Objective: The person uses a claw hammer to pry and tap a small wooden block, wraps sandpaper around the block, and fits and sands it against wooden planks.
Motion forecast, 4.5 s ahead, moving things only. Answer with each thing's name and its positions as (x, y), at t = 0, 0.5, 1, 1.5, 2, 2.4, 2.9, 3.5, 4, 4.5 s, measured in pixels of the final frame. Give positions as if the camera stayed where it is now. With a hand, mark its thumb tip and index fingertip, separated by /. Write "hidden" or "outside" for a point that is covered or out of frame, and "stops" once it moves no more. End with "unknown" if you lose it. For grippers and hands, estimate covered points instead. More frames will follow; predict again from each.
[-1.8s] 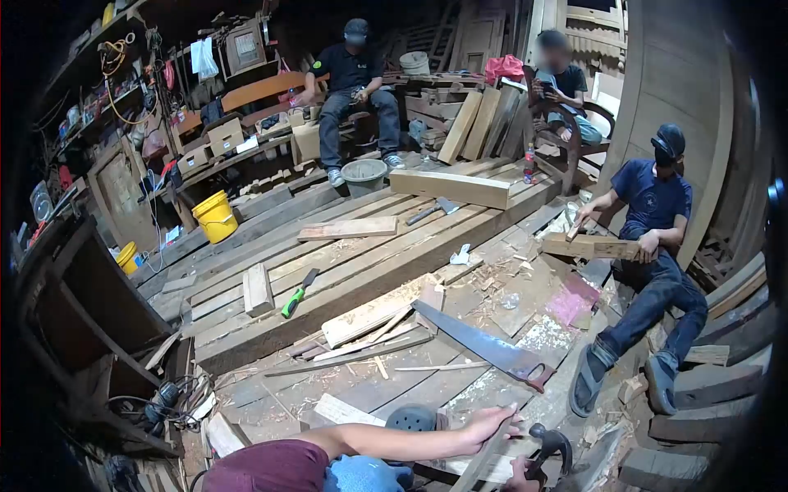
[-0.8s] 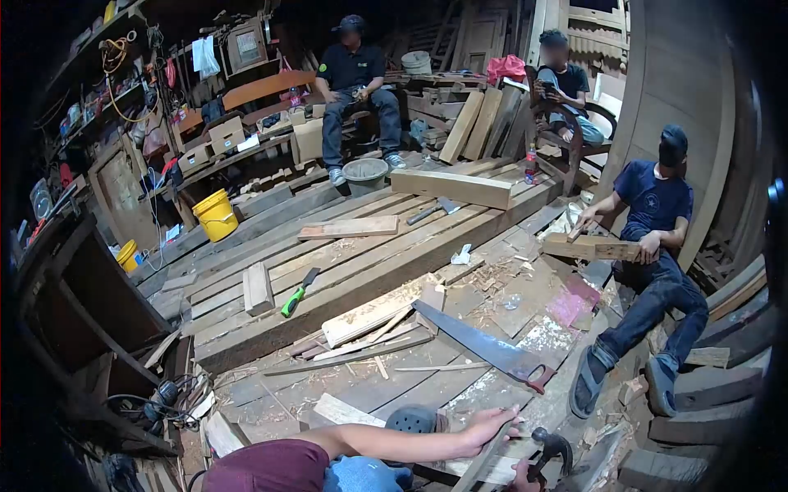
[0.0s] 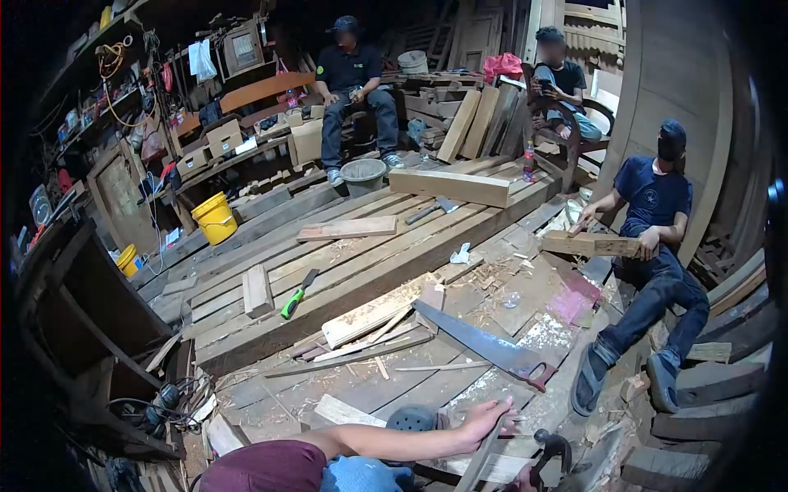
claw hammer: (548, 455) (558, 437) (555, 430) (540, 447) (534, 450) (540, 452) (549, 457) (553, 462) (543, 471) (539, 477)
narrow dark wooden block: (484, 451) (488, 426) (508, 410) (513, 424) (514, 438) (518, 440) (518, 444) (517, 452) (507, 461) (506, 456)
left hand: (511, 399)/(513, 409) (499, 364)/(510, 372) (524, 412)/(530, 397) (526, 429)/(537, 405) (523, 443)/(542, 423) (530, 446)/(536, 435) (526, 450)/(540, 429) (527, 463)/(540, 442) (515, 470)/(531, 453) (503, 480)/(518, 465)
right hand: (524, 468)/(514, 478) (523, 468)/(522, 468) (532, 460)/(526, 458) (528, 471)/(516, 477) (523, 475)/(513, 481) (525, 479)/(514, 485) (530, 483)/(520, 487) (535, 482)/(528, 481) (528, 479)/(519, 486) (525, 488)/outside

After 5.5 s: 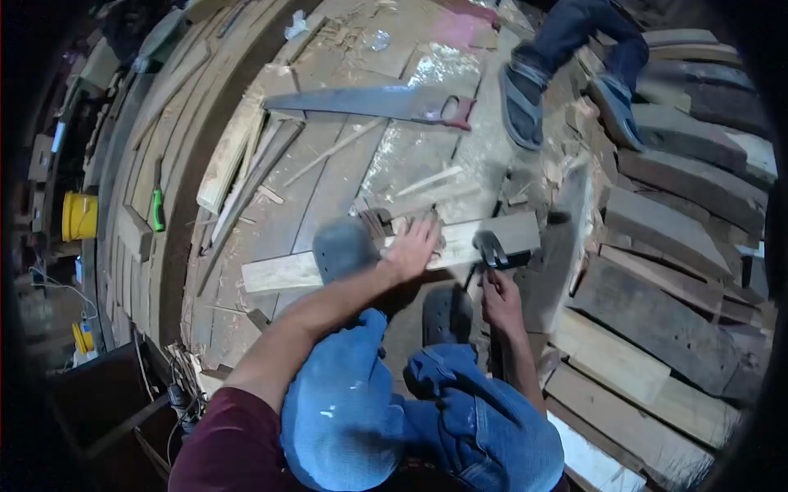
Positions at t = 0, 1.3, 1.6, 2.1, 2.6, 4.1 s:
claw hammer: (490, 256) (459, 255) (456, 256) (459, 257) (472, 254) (488, 255)
narrow dark wooden block: (394, 242) (395, 248) (396, 248) (395, 248) (394, 246) (433, 250)
left hand: (428, 253)/(434, 225) (428, 250)/(430, 234) (424, 249)/(427, 236) (428, 251)/(428, 235) (424, 249)/(427, 233) (431, 262)/(438, 242)
right hand: (482, 281)/(479, 283) (453, 270)/(457, 280) (451, 268)/(456, 283) (453, 270)/(458, 282) (465, 269)/(467, 286) (480, 275)/(477, 278)

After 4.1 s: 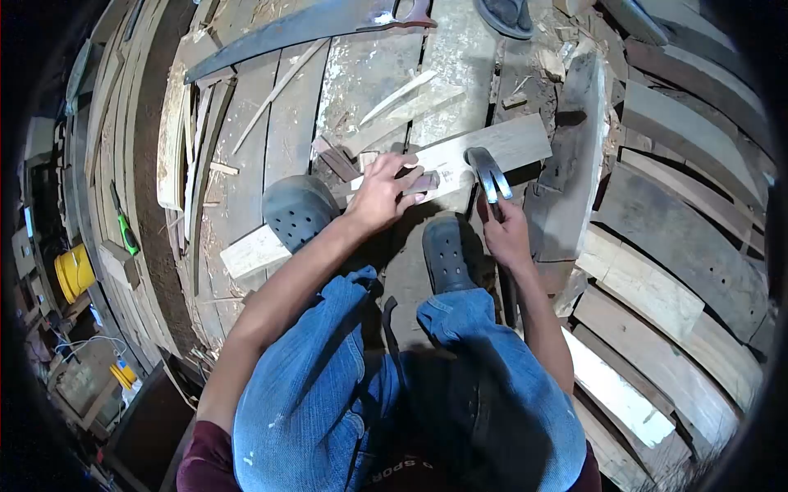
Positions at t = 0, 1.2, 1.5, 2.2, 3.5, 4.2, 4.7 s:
claw hammer: (489, 180) (465, 206) (463, 211) (481, 209) (471, 200) (461, 169) (453, 163)
narrow dark wooden block: (416, 183) (406, 186) (406, 186) (410, 187) (436, 171) (432, 181) (429, 189)
left hand: (417, 200)/(421, 173) (416, 190)/(420, 178) (416, 191)/(419, 178) (414, 190)/(417, 174) (434, 190)/(432, 179) (419, 200)/(418, 188) (422, 196)/(415, 188)
right hand: (482, 207)/(479, 210) (462, 221)/(469, 238) (460, 226)/(464, 239) (479, 236)/(482, 239) (462, 220)/(473, 225) (441, 189)/(465, 188) (442, 190)/(464, 191)

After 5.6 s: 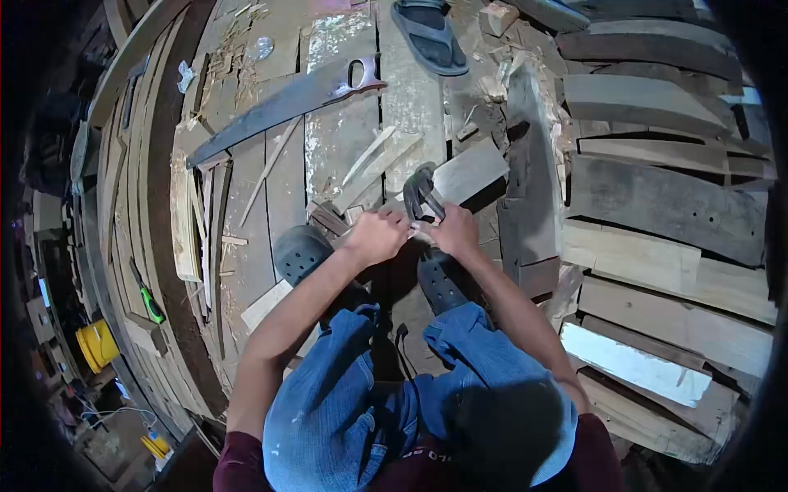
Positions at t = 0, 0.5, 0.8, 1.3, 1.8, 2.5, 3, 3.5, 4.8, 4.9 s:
claw hammer: (424, 196) (432, 194) (433, 195) (445, 202) (435, 223) (391, 256) (411, 248) (439, 237) (466, 205) (462, 205)
narrow dark wooden block: (404, 224) (402, 221) (397, 223) (382, 231) (386, 156) (360, 120) (351, 77) (385, 142) (381, 220) (380, 223)
left hand: (406, 234)/(400, 223) (397, 234)/(394, 224) (400, 234)/(395, 225) (362, 256)/(354, 245) (377, 184)/(370, 167) (353, 154)/(349, 121) (331, 119)/(335, 76) (373, 176)/(369, 144) (419, 220)/(415, 181) (418, 215)/(417, 183)
right hand: (417, 225)/(442, 221) (419, 224)/(445, 221) (414, 219)/(441, 224) (423, 230)/(439, 225) (405, 245)/(410, 195) (385, 274)/(389, 201) (386, 279)/(403, 212) (417, 260)/(421, 235) (458, 222)/(457, 227) (454, 225)/(453, 224)

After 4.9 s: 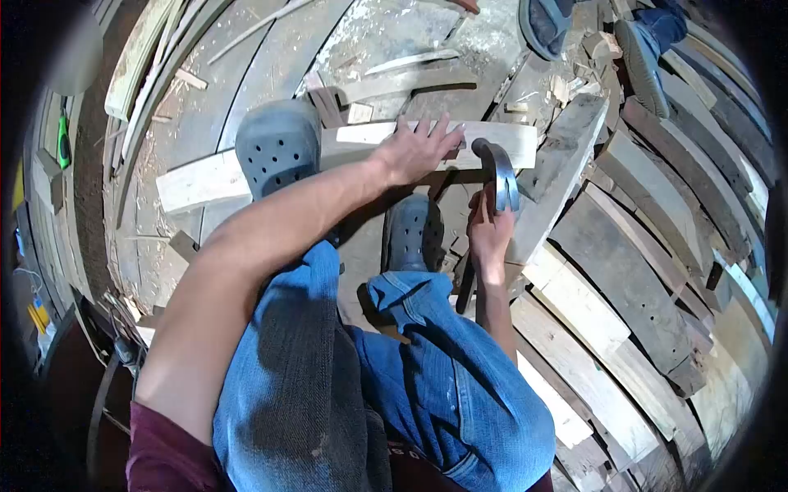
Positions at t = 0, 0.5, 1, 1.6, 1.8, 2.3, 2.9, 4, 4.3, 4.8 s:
claw hammer: (497, 180) (490, 177) (492, 171) (508, 201) (522, 206) (582, 215) (672, 356) (487, 195) (474, 182) (476, 176)
narrow dark wooden block: (388, 140) (386, 142) (388, 137) (441, 133) (517, 176) hidden hidden (391, 147) (381, 159) (373, 163)
left hand: (434, 156)/(457, 125) (434, 150)/(458, 122) (434, 146)/(458, 120) (439, 157)/(466, 121) (504, 168)/(540, 146) unknown
right hand: (478, 193)/(474, 190) (471, 205)/(475, 182) (475, 192)/(474, 188) (484, 215)/(483, 207) (508, 212)/(491, 219) (567, 219)/(546, 229) (641, 371)/(613, 374) (473, 211)/(468, 216) (460, 203)/(456, 201) (463, 183)/(454, 197)

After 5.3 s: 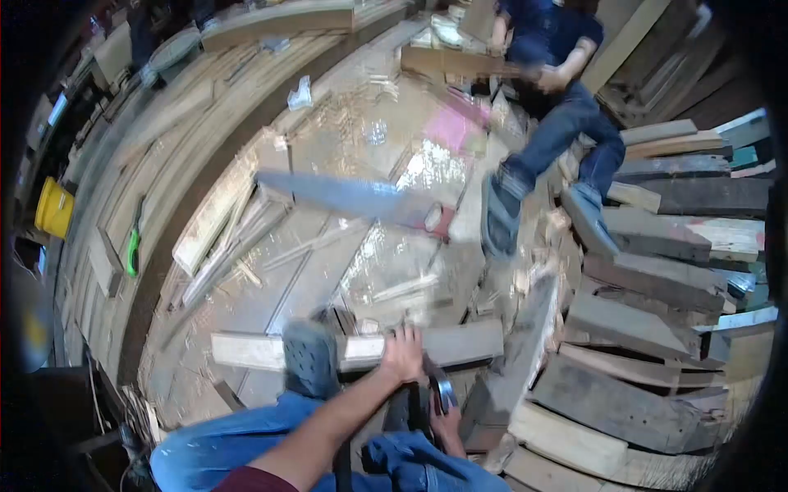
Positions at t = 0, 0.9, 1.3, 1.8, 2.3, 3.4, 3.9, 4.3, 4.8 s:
left hand: (424, 366)/(414, 327) (426, 357)/(416, 329) (425, 359)/(412, 334) (423, 364)/(413, 328) (412, 351)/(412, 330) (429, 365)/(415, 329) (433, 377)/(421, 329) (421, 363)/(419, 329) (420, 361)/(417, 329)
right hand: (431, 398)/(436, 394) (435, 391)/(434, 401) (435, 394)/(430, 396) (434, 399)/(431, 402) (424, 399)/(424, 395) (421, 406)/(424, 409) (438, 403)/(440, 404) (432, 401)/(431, 401) (424, 399)/(426, 400)

